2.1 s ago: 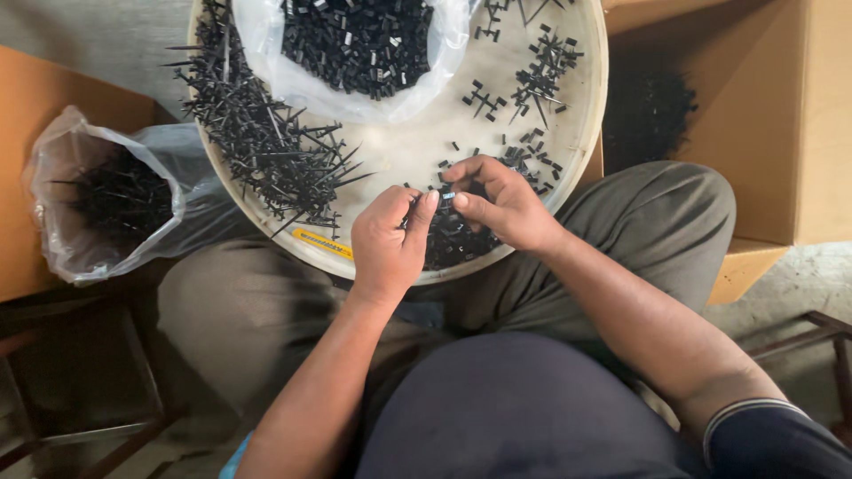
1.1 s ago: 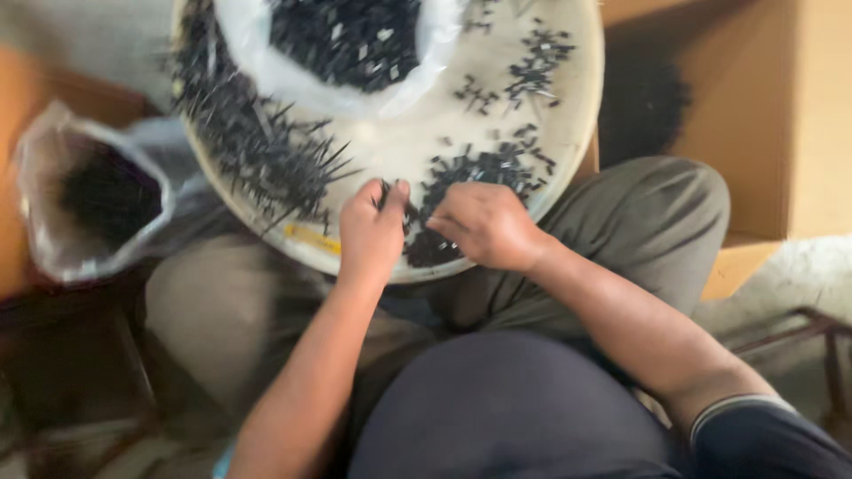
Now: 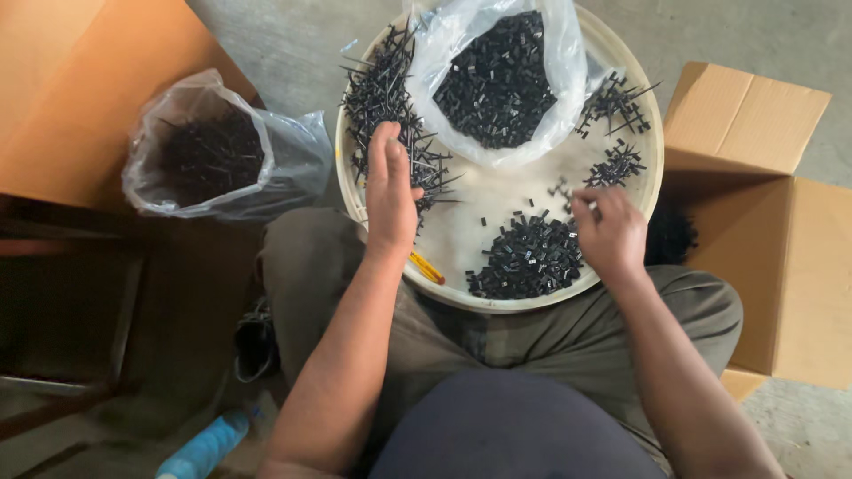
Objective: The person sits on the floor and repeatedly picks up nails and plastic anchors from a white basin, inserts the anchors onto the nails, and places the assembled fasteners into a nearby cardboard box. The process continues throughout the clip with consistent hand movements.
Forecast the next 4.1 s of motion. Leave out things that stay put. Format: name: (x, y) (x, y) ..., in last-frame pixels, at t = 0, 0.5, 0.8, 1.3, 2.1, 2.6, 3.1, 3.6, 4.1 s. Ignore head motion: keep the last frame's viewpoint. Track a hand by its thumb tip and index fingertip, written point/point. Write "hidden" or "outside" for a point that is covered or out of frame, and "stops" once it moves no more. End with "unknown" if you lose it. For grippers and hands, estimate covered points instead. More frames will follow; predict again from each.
black plastic sprue with small pieces: (564, 194) (530, 267) (525, 268) (516, 272) (501, 277) (477, 261) (503, 275) (503, 274) (431, 252)
left hand: (398, 152)/(389, 131) (520, 276)/(524, 257) (513, 276)/(514, 267) (516, 276)/(507, 271) (489, 265)/(476, 270) (488, 256)/(468, 271) (502, 273)/(479, 282) (501, 270)/(486, 269) (431, 237)/(425, 251)
right hand: (573, 206)/(576, 200) (540, 270)/(542, 259) (531, 270)/(536, 259) (520, 269)/(521, 265) (495, 283)/(498, 277) (533, 267)/(525, 267) (499, 276)/(499, 281) (510, 269)/(505, 278) (496, 286)/(506, 283)

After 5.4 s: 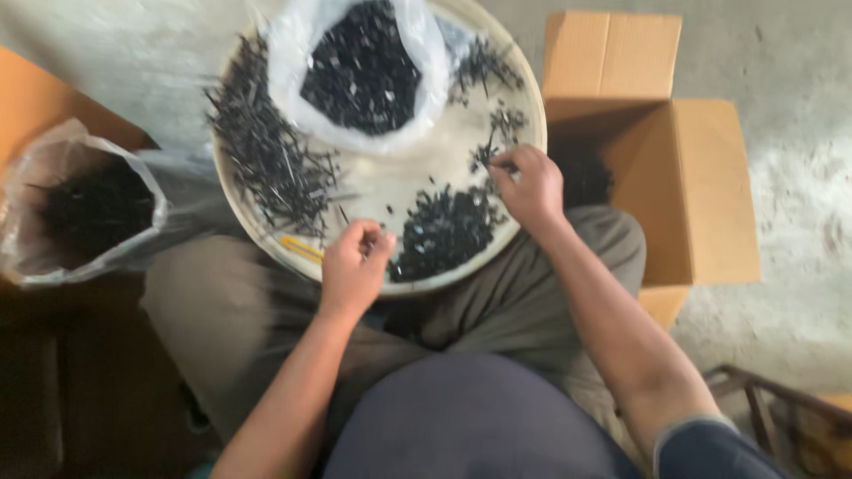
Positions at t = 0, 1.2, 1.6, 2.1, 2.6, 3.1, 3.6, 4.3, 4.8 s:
black plastic sprue with small pieces: (490, 157) (422, 176) (478, 194) (465, 184) (426, 250) (418, 242) (417, 242) (392, 243) (401, 252)
black plastic sprue with small pieces: hidden (409, 165) (465, 187) (443, 178) (443, 169) stops
left hand: (391, 237)/(379, 232) (395, 248)/(386, 248) (420, 262)/(408, 257) (399, 240)/(379, 220) (423, 261)/(420, 251) (414, 246)/(407, 247) (417, 244)/(409, 239) (387, 233)/(380, 248) (398, 244)/(390, 256)
right hand: (491, 169)/(496, 163) (437, 187)/(440, 175) (486, 185)/(492, 178) (453, 193)/(466, 179) (420, 266)/(420, 234) (428, 246)/(429, 239) (441, 234)/(433, 239) (434, 242)/(425, 235) (421, 247)/(412, 246)

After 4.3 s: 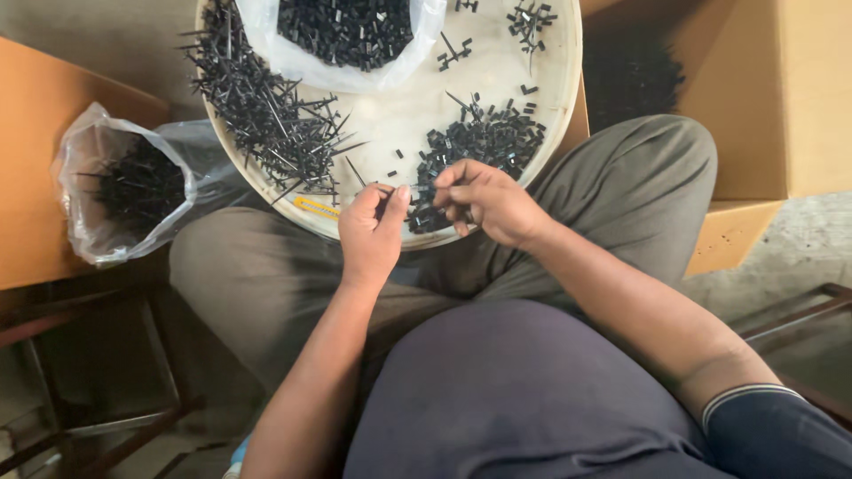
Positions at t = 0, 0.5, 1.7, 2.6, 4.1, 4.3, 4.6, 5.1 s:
black plastic sprue with small pieces: (414, 197) (424, 206) (433, 200) (378, 189) hidden hidden (466, 173) (455, 178)
left hand: (406, 188)/(402, 203) (419, 198)/(413, 211) (427, 198)/(416, 206) (370, 167)/(381, 189) (415, 202)/(411, 207) (426, 183)/(431, 189) (451, 178)/(441, 192) (448, 188)/(436, 202)
right hand: (458, 192)/(448, 184) (444, 199)/(437, 197) (440, 200)/(446, 202) (473, 81)/(494, 85) (466, 208)/(476, 205) (489, 164)/(482, 181) (476, 173)/(473, 168) (459, 172)/(461, 171)

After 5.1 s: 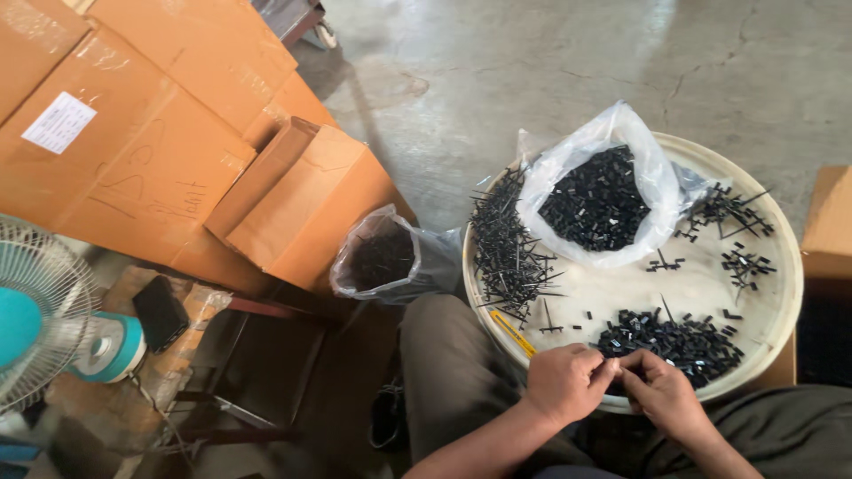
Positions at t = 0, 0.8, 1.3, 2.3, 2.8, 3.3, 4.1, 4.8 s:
black plastic sprue with small pieces: (618, 369) (603, 382) (544, 336) hidden hidden hidden hidden hidden
black plastic sprue with small pieces: (668, 317) (668, 317) (668, 317) (600, 368) (606, 372) (603, 367) (594, 365) (603, 367)
left hand: (618, 366)/(602, 373) (599, 373)/(590, 377) (527, 309)/(539, 316) (595, 372)/(589, 365) (603, 377)/(599, 375) (598, 370)/(591, 367) (588, 359)/(574, 376) (597, 368)/(578, 372)
right hand: (618, 370)/(619, 371) (604, 383)/(609, 391) (705, 353)/(697, 350) (616, 377)/(619, 388) (608, 375)/(616, 382) (629, 372)/(623, 381) (627, 369)/(620, 368) (622, 376)/(616, 382)

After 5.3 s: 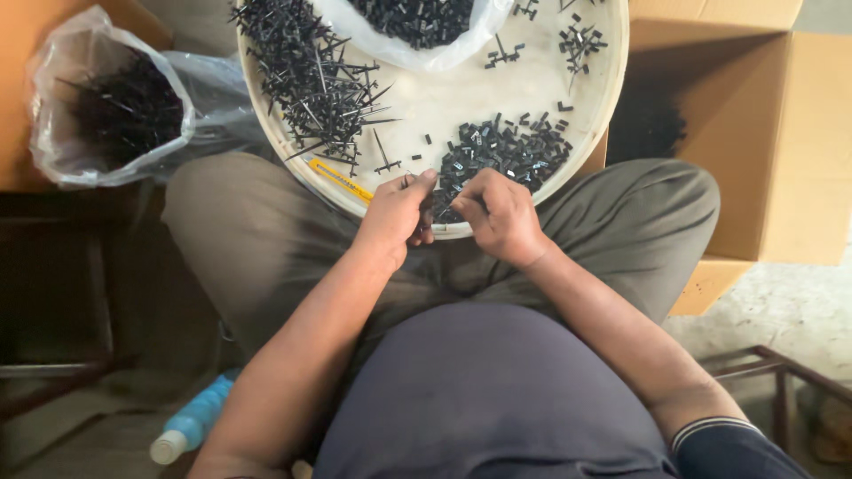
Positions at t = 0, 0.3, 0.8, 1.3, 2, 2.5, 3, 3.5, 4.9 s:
black plastic sprue with small pieces: (430, 204) (460, 183) (426, 181) (353, 158) hidden hidden hidden hidden hidden
black plastic sprue with small pieces: (503, 55) (503, 55) (503, 55) (503, 55) (462, 162) (463, 160) (467, 171) (462, 180) (473, 185)
left hand: (429, 171)/(426, 200) (449, 172)/(432, 193) (410, 147)/(419, 173) (362, 134)/(379, 137) (455, 146)/(457, 146) (458, 177)/(453, 172) (466, 184)/(461, 179) (462, 176)/(454, 175) (460, 188)/(460, 181)
right hand: (459, 202)/(469, 199) (467, 183)/(474, 190) (492, 162)/(505, 165) (565, 126)/(570, 108) (485, 176)/(481, 161) (480, 157)/(469, 142) (475, 161)/(476, 154) (497, 137)/(490, 141) (480, 179)/(477, 177)

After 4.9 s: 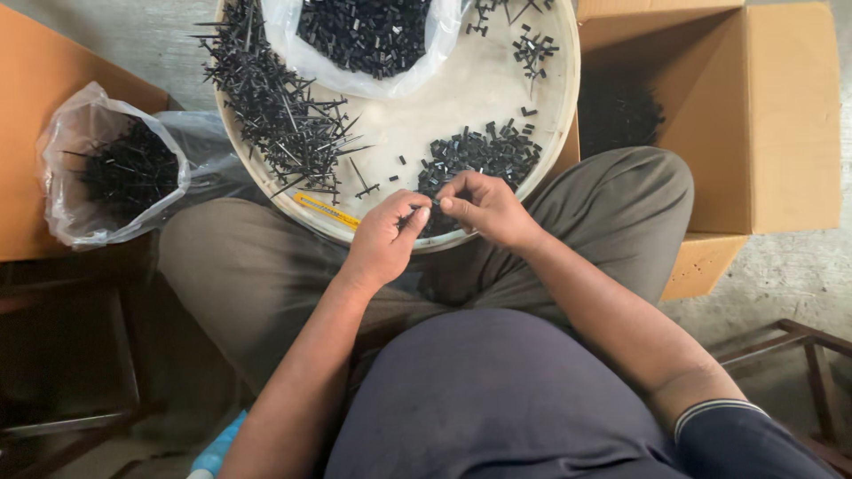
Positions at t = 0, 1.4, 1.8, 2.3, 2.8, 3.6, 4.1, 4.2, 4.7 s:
black plastic sprue with small pieces: (435, 206) (289, 143) hidden hidden hidden hidden hidden hidden hidden
black plastic sprue with small pieces: hidden hidden (545, 18) outside (417, 142) (433, 174) (441, 191) stops
left hand: (426, 211)/(427, 205) (314, 131)/(300, 126) (358, 139)/(297, 86) (350, 108)/(295, 64) (414, 161)/(411, 152) (420, 197)/(412, 193) (437, 196)/(432, 190) stops
right hand: (447, 200)/(446, 198) (509, 158)/(504, 143) (534, 44)/(557, 18) outside/(524, 1) (431, 145)/(428, 123) (441, 191)/(437, 178) (449, 195)/(447, 187) (449, 190)/(451, 190) (468, 179)/(461, 183)

